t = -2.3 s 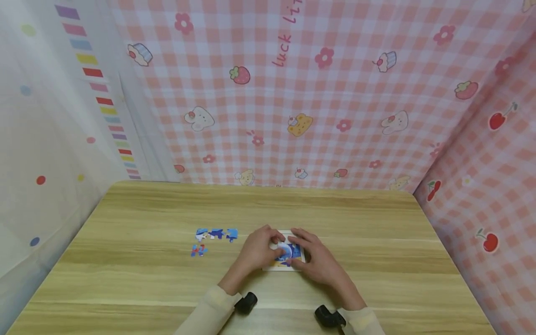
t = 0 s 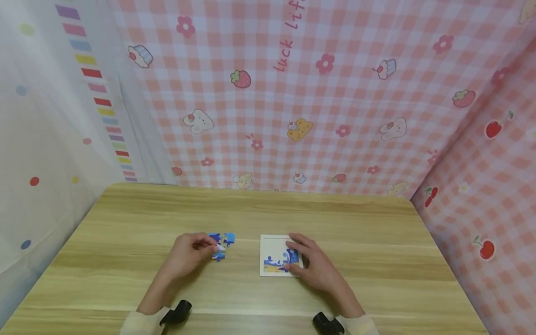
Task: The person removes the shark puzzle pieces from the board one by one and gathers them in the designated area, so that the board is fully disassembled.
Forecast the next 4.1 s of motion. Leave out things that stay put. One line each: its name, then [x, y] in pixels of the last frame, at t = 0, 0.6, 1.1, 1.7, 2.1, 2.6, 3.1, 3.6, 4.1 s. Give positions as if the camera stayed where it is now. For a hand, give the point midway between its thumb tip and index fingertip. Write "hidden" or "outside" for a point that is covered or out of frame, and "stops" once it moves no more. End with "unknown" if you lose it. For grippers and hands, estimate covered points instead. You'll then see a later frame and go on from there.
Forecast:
left hand: [219, 245] [212, 244] [211, 244] [210, 245] [210, 244] [212, 242] [240, 245] [273, 248] [286, 250]

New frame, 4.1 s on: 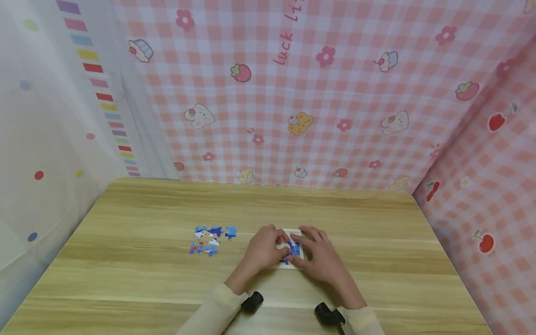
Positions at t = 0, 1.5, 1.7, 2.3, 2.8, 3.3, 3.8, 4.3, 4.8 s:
blue edge puzzle piece with shark fin: [293, 248] [260, 247] [248, 247] [229, 248] stops
left hand: [287, 244] [256, 243] [244, 242] [226, 242] [225, 242] [230, 235] [249, 241] [270, 250] [272, 252]

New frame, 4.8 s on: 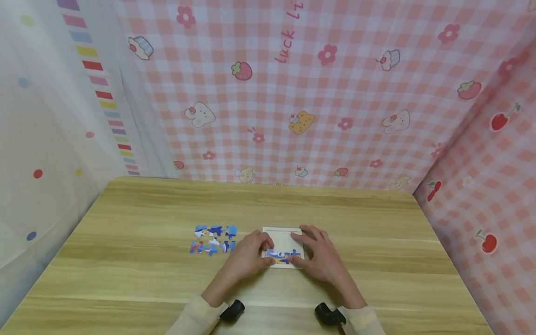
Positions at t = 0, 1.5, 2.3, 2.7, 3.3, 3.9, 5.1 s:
yellow, white and blue corner puzzle piece: [271, 256] [220, 258] [192, 268] stops
left hand: [272, 252] [220, 249] [193, 257] [193, 254] [193, 255] [201, 244] [273, 249]

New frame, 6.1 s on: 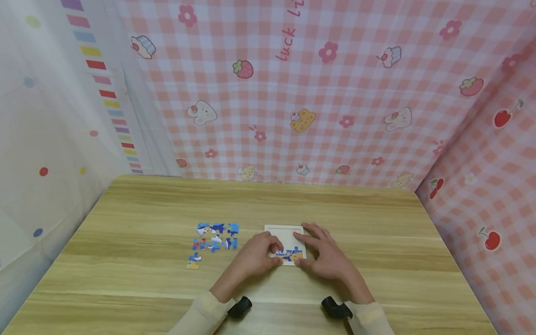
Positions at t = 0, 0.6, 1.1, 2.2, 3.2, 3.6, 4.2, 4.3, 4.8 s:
yellow and dark blue edge puzzle piece: [284, 256] [284, 254] [267, 251] [218, 256] [211, 262] stops
left hand: [280, 253] [277, 248] [261, 247] [214, 250] [210, 251] [230, 246] [271, 247] [276, 248] [291, 251]

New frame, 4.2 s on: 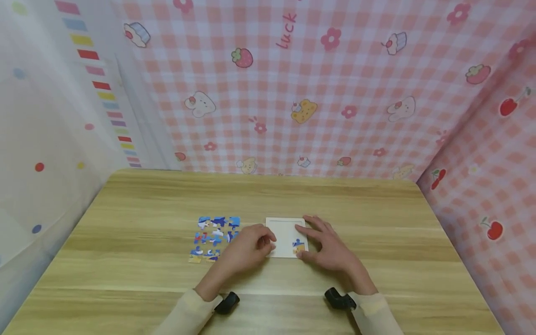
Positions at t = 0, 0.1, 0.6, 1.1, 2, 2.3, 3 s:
orange and blue corner puzzle piece: [299, 247] [299, 247] [299, 247] [299, 246] [263, 247] [247, 248] [232, 255]
left hand: [272, 241] [278, 242] [293, 244] [293, 243] [258, 242] [244, 243] [229, 248]

